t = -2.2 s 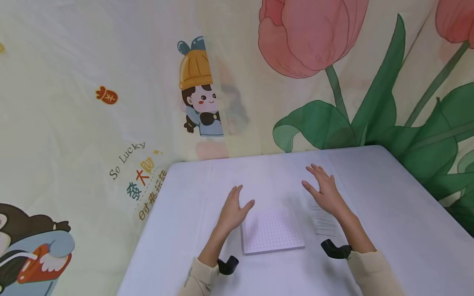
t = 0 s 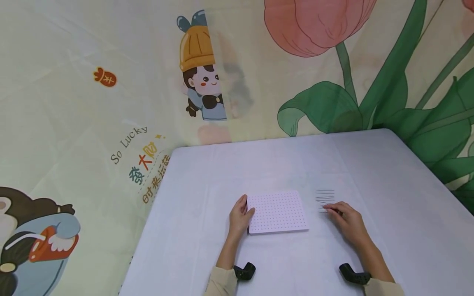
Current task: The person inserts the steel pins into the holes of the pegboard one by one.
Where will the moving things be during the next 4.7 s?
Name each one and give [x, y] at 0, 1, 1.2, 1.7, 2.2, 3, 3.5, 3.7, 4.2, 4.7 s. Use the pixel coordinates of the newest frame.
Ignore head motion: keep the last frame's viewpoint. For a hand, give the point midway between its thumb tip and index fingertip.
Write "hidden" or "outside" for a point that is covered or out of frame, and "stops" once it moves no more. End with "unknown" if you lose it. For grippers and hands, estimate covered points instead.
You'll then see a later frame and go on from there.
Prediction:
thin steel pin: [326, 210] [285, 212] [269, 219] [262, 226] stops
right hand: [326, 210] [286, 211] [269, 218] [262, 224] [261, 227] [260, 227] [278, 217] [308, 209] [327, 211] [325, 215]

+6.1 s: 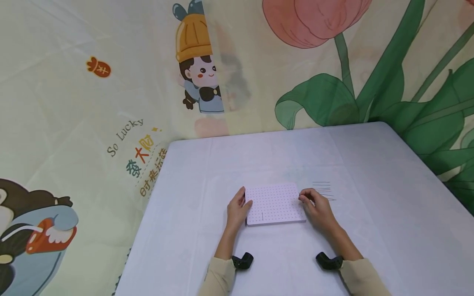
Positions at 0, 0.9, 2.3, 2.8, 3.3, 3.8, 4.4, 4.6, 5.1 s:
thin steel pin: [301, 197] [261, 210] [261, 214] stops
right hand: [299, 197] [262, 208] [260, 215] [264, 211] [305, 194] [324, 198] stops

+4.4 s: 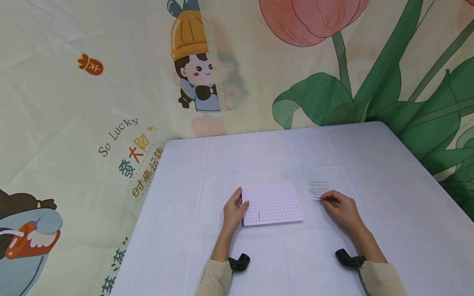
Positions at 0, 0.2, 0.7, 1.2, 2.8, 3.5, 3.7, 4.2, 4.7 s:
thin steel pin: [321, 200] [321, 200] [321, 202] [320, 202] [321, 198] [283, 201] [268, 204] [258, 209] [257, 211]
right hand: [322, 201] [322, 200] [321, 201] [319, 203] [320, 199] [284, 197] [269, 200] [259, 207] [257, 210]

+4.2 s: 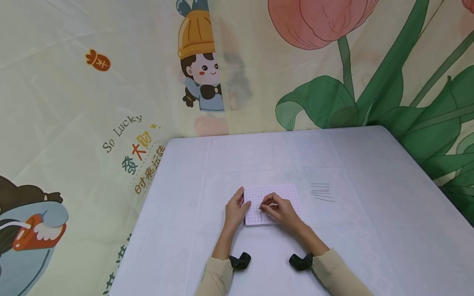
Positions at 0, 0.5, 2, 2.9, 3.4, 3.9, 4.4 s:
right hand: [262, 207] [260, 210] [260, 209] [313, 193] [325, 199] stops

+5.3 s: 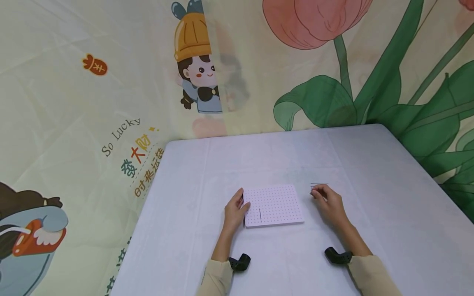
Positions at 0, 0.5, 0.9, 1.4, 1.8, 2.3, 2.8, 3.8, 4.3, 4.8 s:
thin steel pin: [312, 192] [277, 201] [259, 206] stops
right hand: [311, 192] [277, 198] [260, 204] [258, 206] [257, 206] [258, 208] [258, 208] [285, 194] [320, 193] [319, 196]

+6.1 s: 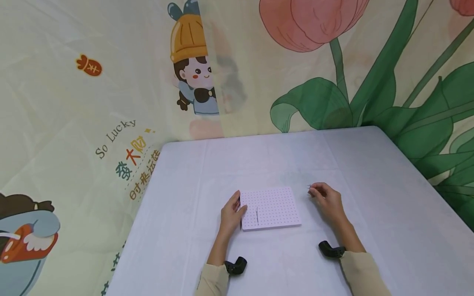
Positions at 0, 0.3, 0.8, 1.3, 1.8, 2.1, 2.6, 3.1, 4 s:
thin steel pin: [310, 191] [295, 194] [267, 200] [255, 205] stops
right hand: [310, 189] [295, 192] [266, 198] [256, 204] [254, 207] [254, 208] [254, 208] [256, 206] [307, 190]

